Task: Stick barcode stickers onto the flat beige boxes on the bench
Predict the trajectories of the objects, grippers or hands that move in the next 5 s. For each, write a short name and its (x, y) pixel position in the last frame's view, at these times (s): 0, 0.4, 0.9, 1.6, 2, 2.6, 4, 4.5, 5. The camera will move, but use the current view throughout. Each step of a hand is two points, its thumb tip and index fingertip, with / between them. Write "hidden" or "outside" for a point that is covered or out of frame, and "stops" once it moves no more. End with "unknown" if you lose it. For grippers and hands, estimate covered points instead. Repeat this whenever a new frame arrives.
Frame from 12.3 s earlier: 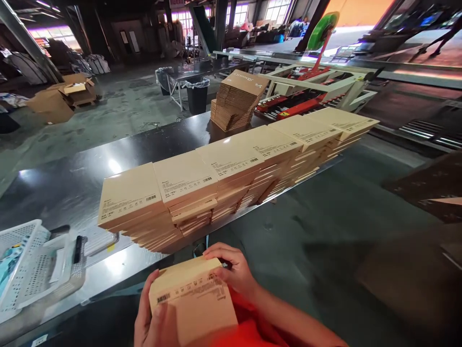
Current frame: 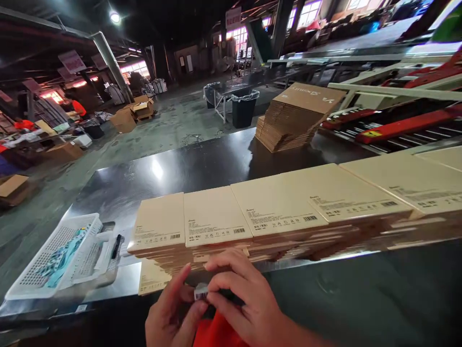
light blue sticker backing strip: (201, 289) (190, 289) (172, 270) (173, 270) (174, 271) (157, 276) (233, 270) (232, 268) (217, 271)
white barcode sticker: (201, 295) (184, 301) (173, 233) (173, 237) (171, 239) (175, 240) stops
white barcode sticker: hidden hidden hidden hidden hidden (153, 277) (238, 232) stops
left hand: (203, 298)/(189, 269) (184, 297)/(184, 309) (166, 266)/(166, 271) (168, 266)/(167, 270) (168, 267)/(167, 270) (143, 271)/(149, 275) (227, 268)/(230, 276) (225, 266)/(230, 275) (210, 273)/(217, 282)
right hand: (214, 290)/(214, 297) (199, 279)/(198, 290) (178, 227)/(178, 233) (180, 230)/(180, 238) (178, 233)/(180, 239) (163, 245)/(166, 235) (242, 226)/(245, 234) (239, 231)/(244, 211) (229, 269)/(221, 250)

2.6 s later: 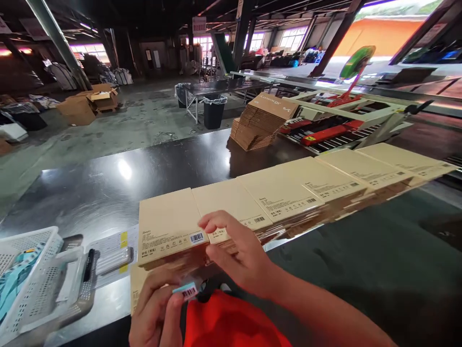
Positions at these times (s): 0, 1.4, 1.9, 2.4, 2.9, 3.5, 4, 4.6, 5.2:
light blue sticker backing strip: (183, 288) (262, 257) (261, 256) (258, 263) (282, 269) (330, 229) (325, 230) stops
white barcode sticker: (189, 292) (260, 223) (261, 225) stops
white barcode sticker: hidden hidden hidden (272, 266) (285, 270) (324, 202) (316, 208) stops
left hand: (174, 288)/(184, 291) (258, 260)/(264, 267) (257, 259)/(264, 266) (255, 269)/(264, 277) (280, 269)/(282, 273) (328, 231)/(333, 232) (323, 231)/(331, 234) stops
right hand: (205, 250)/(205, 237) (262, 216)/(268, 223) (259, 222)/(261, 201) (286, 260)/(271, 242) (305, 271)/(299, 275) (325, 196)/(334, 202) (317, 202)/(326, 207) (319, 201)/(329, 206) (319, 201)/(325, 208)

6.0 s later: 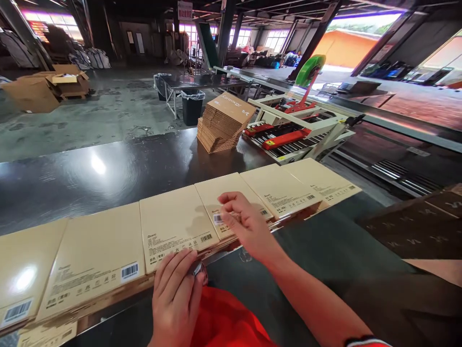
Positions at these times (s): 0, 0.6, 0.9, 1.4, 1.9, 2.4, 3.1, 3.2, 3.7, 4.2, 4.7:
light blue sticker backing strip: (197, 269) (197, 270) (196, 270) (196, 272) (214, 291) (277, 257) (265, 247) stops
white barcode sticker: (218, 218) (204, 239) (203, 241) (203, 240) (208, 240) stops
white barcode sticker: hidden hidden hidden hidden (225, 302) (286, 254) (269, 217) (268, 217) (270, 213) (266, 216) (267, 215)
left hand: (197, 271)/(202, 279) (198, 272)/(202, 278) (198, 272)/(202, 279) (197, 273)/(203, 278) (200, 301)/(211, 317) (273, 255)/(274, 259) (262, 247)/(267, 254) stops
right hand: (220, 215)/(220, 224) (208, 230)/(212, 240) (206, 232)/(211, 240) (203, 232)/(213, 220) (229, 306)/(220, 272) (288, 254)/(288, 254) (267, 213)/(274, 216) (267, 212)/(274, 217) (270, 208)/(275, 214) (267, 209)/(274, 217) (267, 210)/(272, 216)

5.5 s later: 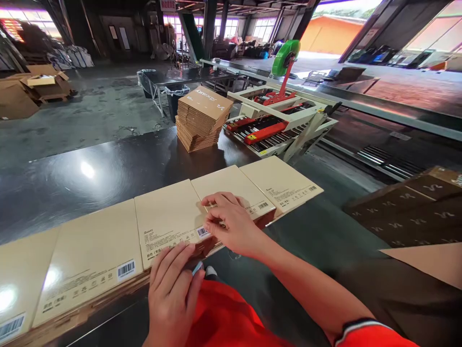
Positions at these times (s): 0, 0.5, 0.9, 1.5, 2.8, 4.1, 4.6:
light blue sticker backing strip: (197, 268) (197, 269) (194, 269) (265, 260) (264, 244) (307, 248) (313, 240)
white barcode sticker: hidden hidden (200, 274) (281, 257) (269, 207) (273, 209) (273, 209)
white barcode sticker: hidden hidden hidden hidden hidden (314, 245) (335, 179)
left hand: (195, 269)/(199, 275) (194, 270)/(200, 276) (191, 274)/(198, 278) (261, 260)/(266, 261) (262, 245)/(264, 251) (306, 245)/(300, 246) (317, 240)/(308, 249)
right hand: (206, 222)/(213, 231) (199, 233)/(212, 215) (216, 214)/(214, 217) (278, 254)/(273, 250) (267, 201)/(275, 209) (331, 243)/(323, 247) (340, 178)/(339, 186)

